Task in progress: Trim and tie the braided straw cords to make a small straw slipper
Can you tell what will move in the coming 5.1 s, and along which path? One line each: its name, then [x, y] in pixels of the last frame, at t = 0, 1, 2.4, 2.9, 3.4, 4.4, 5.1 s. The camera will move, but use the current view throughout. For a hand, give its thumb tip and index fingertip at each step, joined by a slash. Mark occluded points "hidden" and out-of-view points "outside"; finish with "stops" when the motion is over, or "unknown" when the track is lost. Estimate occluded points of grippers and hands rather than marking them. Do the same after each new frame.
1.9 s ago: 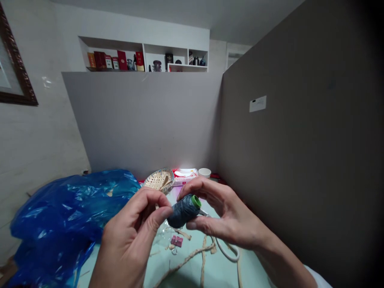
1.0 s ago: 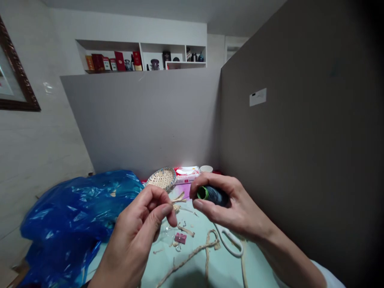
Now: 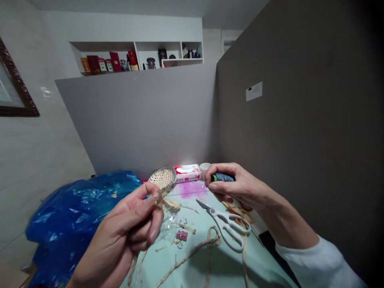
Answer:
dark teal thread spool with green core: [223, 178] [224, 174] [191, 201] [182, 192] [174, 185] stops
red-handled scissors: hidden hidden hidden [239, 200] [239, 200] hidden [211, 208]
braided straw cord: [133, 268] [138, 242] [158, 260] [161, 258] [163, 255] [162, 258] [163, 272]
left hand: [159, 194]/[161, 199] [146, 185]/[151, 182] [186, 202]/[185, 188] unknown
right hand: [206, 188]/[210, 187] [208, 181]/[209, 179] [192, 187]/[184, 161] [238, 232]/[231, 230] [238, 212]/[237, 205] unknown

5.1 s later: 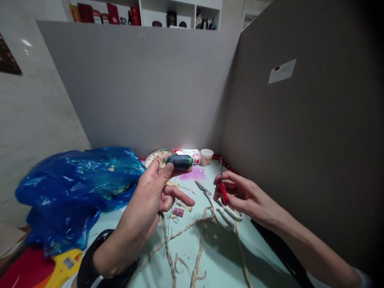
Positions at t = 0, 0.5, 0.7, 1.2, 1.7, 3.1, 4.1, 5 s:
dark teal thread spool with green core: [179, 162] [191, 171] [201, 178] [204, 181] [205, 181] [206, 184] [227, 173] [234, 181]
red-handled scissors: [223, 188] [223, 229] [225, 233] [223, 232] [225, 231] [233, 237] [239, 242] [239, 242]
braided straw cord: [167, 243] [176, 249] [182, 257] [189, 251] [189, 248] [180, 238] [183, 238] [185, 259]
left hand: [177, 159]/[180, 162] [188, 165]/[195, 167] [195, 170]/[203, 175] [198, 175]/[198, 186] [200, 179]/[190, 187] [203, 182]/[194, 180] [203, 183]/[198, 178] [197, 177]/[197, 175]
right hand: [218, 192]/[214, 188] [212, 254]/[201, 223] [215, 256]/[202, 225] [215, 257]/[202, 229] [212, 249]/[205, 238] [243, 240]/[235, 241] [219, 171]/[218, 167] [186, 218]/[190, 208]

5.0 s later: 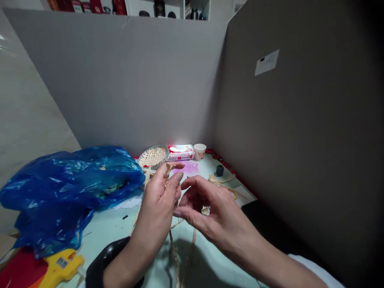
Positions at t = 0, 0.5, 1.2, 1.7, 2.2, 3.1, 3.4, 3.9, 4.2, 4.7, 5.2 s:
braided straw cord: [173, 246] [173, 241] [172, 242] [174, 233] [209, 199] [212, 200] [206, 193] [161, 237] [164, 234] [168, 225] [173, 231]
left hand: [185, 169]/[186, 168] [185, 169]/[187, 171] [187, 171]/[185, 182] [193, 179]/[194, 200] [209, 193]/[207, 216] [213, 196]/[206, 198] [206, 188]/[202, 190] [182, 175]/[186, 182] [186, 177]/[185, 190] [188, 178]/[193, 191] [200, 190]/[201, 189]
right hand: [175, 209]/[179, 200] [188, 195]/[189, 202] [184, 192]/[184, 200] [211, 164]/[214, 169] [216, 162]/[218, 168] [207, 160]/[215, 165] [204, 164]/[211, 168] [201, 169]/[208, 185] [198, 176]/[195, 175] [191, 178]/[197, 188] [194, 174]/[201, 188]

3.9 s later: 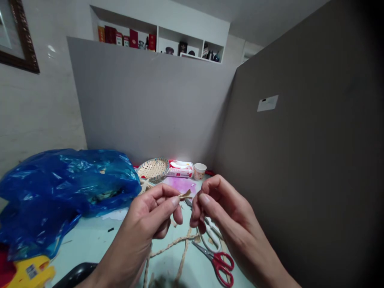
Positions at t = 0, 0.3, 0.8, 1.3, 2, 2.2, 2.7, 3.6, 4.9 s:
braided straw cord: [148, 256] [152, 253] [158, 244] [162, 251] [180, 213] [180, 211] [180, 205] [176, 204] [186, 204]
left hand: [180, 193]/[183, 201] [183, 195]/[180, 209] [185, 197]/[188, 212] [195, 211]/[197, 210] [185, 200]/[185, 213] [182, 195]/[182, 207] [179, 191]/[178, 203] [175, 195]/[175, 205] [178, 194]/[177, 197]
right hand: [199, 190]/[204, 207] [195, 197]/[193, 195] [188, 197]/[193, 209] [192, 194]/[197, 209] [189, 203]/[194, 217] [190, 199]/[193, 215] [186, 207]/[189, 219] [189, 220]/[176, 216] [177, 206]/[182, 216]

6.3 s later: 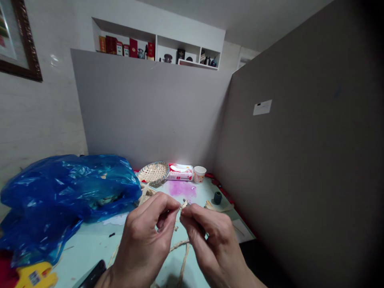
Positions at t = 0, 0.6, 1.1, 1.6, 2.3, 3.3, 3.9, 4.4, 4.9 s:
braided straw cord: [183, 206] [195, 223] [183, 206] [185, 206] [180, 202] [164, 235] [165, 237] [167, 234] [166, 228]
left hand: [174, 208]/[180, 217] [193, 215]/[185, 219] [177, 203]/[175, 213] [176, 202]/[178, 209] [180, 200]/[171, 208] [179, 197]/[177, 203] [180, 203]/[178, 215] [182, 198]/[177, 207] [181, 193]/[180, 194]
right hand: [186, 219]/[186, 238] [191, 213]/[193, 226] [179, 204]/[181, 225] [177, 208]/[178, 232] [183, 213]/[175, 208] [194, 212]/[185, 219] [195, 214]/[181, 221] [192, 215]/[181, 223] [190, 216]/[178, 230]

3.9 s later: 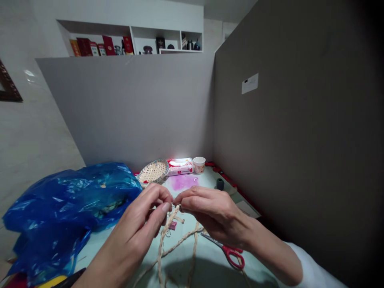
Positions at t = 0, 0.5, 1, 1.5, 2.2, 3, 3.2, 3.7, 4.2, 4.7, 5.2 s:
braided straw cord: [163, 237] [164, 233] [162, 228] [163, 228] [165, 235] [170, 241] [165, 241] [166, 242] [164, 243] [165, 241] [170, 241]
left hand: [174, 200]/[174, 212] [174, 195]/[171, 204] [173, 190]/[173, 191] [175, 192]/[174, 197] [182, 200]/[176, 205] [183, 206]/[181, 215] [179, 199]/[177, 209] [178, 202]/[178, 210] [176, 202]/[177, 212] [176, 199]/[176, 209] [179, 201]/[177, 212]
right hand: [192, 207]/[178, 217] [188, 210]/[179, 219] [187, 211]/[176, 227] [185, 202]/[176, 206] [182, 204]/[180, 206] [188, 189]/[183, 187] [186, 193]/[180, 192] [181, 202]/[180, 206] [183, 201]/[179, 198] [182, 199]/[185, 205] [180, 203]/[182, 211]

